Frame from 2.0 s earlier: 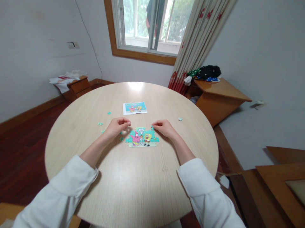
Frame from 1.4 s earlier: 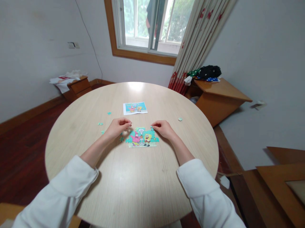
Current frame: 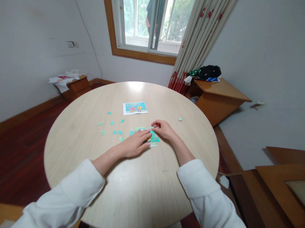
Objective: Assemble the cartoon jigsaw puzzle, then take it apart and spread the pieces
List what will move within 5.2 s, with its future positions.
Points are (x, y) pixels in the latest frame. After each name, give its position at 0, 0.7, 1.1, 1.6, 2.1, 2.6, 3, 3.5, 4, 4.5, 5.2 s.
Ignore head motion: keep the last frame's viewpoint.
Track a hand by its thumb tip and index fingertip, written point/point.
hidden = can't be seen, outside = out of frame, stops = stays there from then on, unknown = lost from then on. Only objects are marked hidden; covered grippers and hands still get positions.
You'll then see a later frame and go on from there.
turquoise jigsaw piece: (103, 133) (103, 133) (103, 133) (103, 133) (103, 133) (103, 133) (103, 133) (104, 132) (113, 127) (138, 129) (145, 127)
left hand: (150, 144)/(153, 136) (119, 115)/(120, 121) (111, 116)/(110, 120) (100, 116)/(101, 118) (97, 120)/(98, 120) (103, 124)/(101, 125) (105, 131)/(102, 130) (105, 134)/(104, 132) (115, 128)/(112, 127) (142, 132)/(136, 129) (140, 136)/(143, 136)
right hand: (152, 129)/(151, 126) (152, 130)/(152, 130) (153, 129)/(152, 130) (152, 130)/(153, 130) (153, 130)/(153, 130) (153, 130)/(153, 131) (153, 129)/(153, 130) (153, 129)/(153, 130) (153, 127)/(153, 127) (138, 131)/(135, 128) (146, 127)/(144, 126)

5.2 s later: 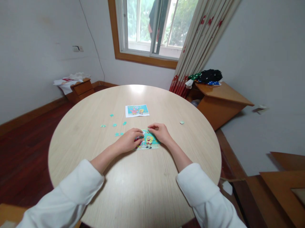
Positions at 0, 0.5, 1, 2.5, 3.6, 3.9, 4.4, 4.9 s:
turquoise jigsaw piece: (114, 125) (114, 125) (114, 125) (114, 125) (115, 126) (116, 125) (118, 124) (128, 124)
left hand: (142, 139)/(145, 139) (142, 141)/(146, 139) (142, 141)/(146, 139) (103, 120)/(106, 120) (115, 126)/(117, 126) (117, 126)/(118, 125) (119, 123)/(118, 125) (129, 124)/(125, 125)
right hand: (149, 130)/(147, 129) (148, 130)/(147, 130) (148, 130)/(148, 130) (154, 131)/(153, 128) stops

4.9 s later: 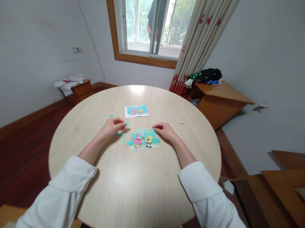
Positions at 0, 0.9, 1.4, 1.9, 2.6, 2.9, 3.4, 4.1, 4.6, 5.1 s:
turquoise jigsaw piece: (126, 124) (139, 131) (139, 131) (138, 130) (141, 129) (143, 128) (149, 130) (149, 130) (149, 130) hidden
left hand: (128, 123)/(124, 125) (141, 131)/(137, 132) (141, 131)/(137, 131) (141, 130)/(136, 129) (142, 132)/(140, 130) (141, 130)/(138, 131) (139, 133)/(138, 134) stops
right hand: (154, 129)/(152, 128) (153, 131)/(152, 130) (153, 132)/(152, 129) (151, 126)/(149, 125) (142, 130)/(142, 127) (145, 128)/(143, 127) (151, 128)/(148, 129) (150, 129)/(148, 129) (149, 130)/(148, 130) (152, 127)/(150, 126)

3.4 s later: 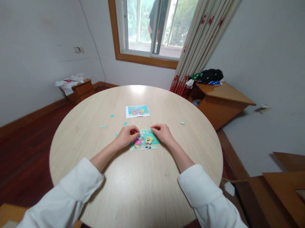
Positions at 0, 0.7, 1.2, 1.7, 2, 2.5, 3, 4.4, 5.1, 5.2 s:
turquoise patterned jigsaw piece: (103, 127) (103, 127) (103, 127) (103, 127) (103, 127) (103, 127) hidden (111, 121) (130, 127) (132, 127)
left hand: (140, 134)/(139, 135) (140, 135)/(139, 136) (140, 136)/(140, 137) (140, 135)/(139, 136) (140, 135)/(139, 136) (139, 132)/(138, 133) (105, 124)/(101, 125) (114, 122)/(111, 121) (131, 126)/(130, 124) (132, 127)/(130, 125)

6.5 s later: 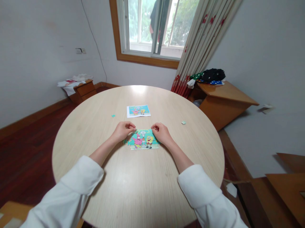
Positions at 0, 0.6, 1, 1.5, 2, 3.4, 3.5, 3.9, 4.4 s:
turquoise patterned jigsaw piece: (125, 142) hidden hidden hidden hidden (126, 142) (126, 142) (128, 139) (132, 131)
left hand: (137, 130)/(135, 129) (137, 131)/(135, 131) (137, 131)/(136, 132) (138, 132)/(138, 133) (136, 129)/(136, 131) (124, 143)/(125, 141) (124, 143)/(126, 141) (127, 142)/(126, 140) (131, 132)/(131, 131)

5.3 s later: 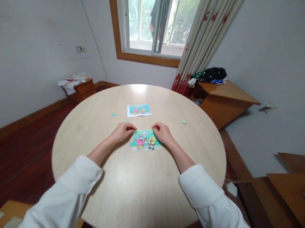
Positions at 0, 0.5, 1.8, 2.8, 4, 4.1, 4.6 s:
left hand: (134, 131)/(137, 131) (134, 131)/(136, 132) (116, 119)/(118, 120) (123, 124)/(126, 124) (122, 125)/(125, 124) (122, 125)/(125, 124) (126, 123)/(127, 124)

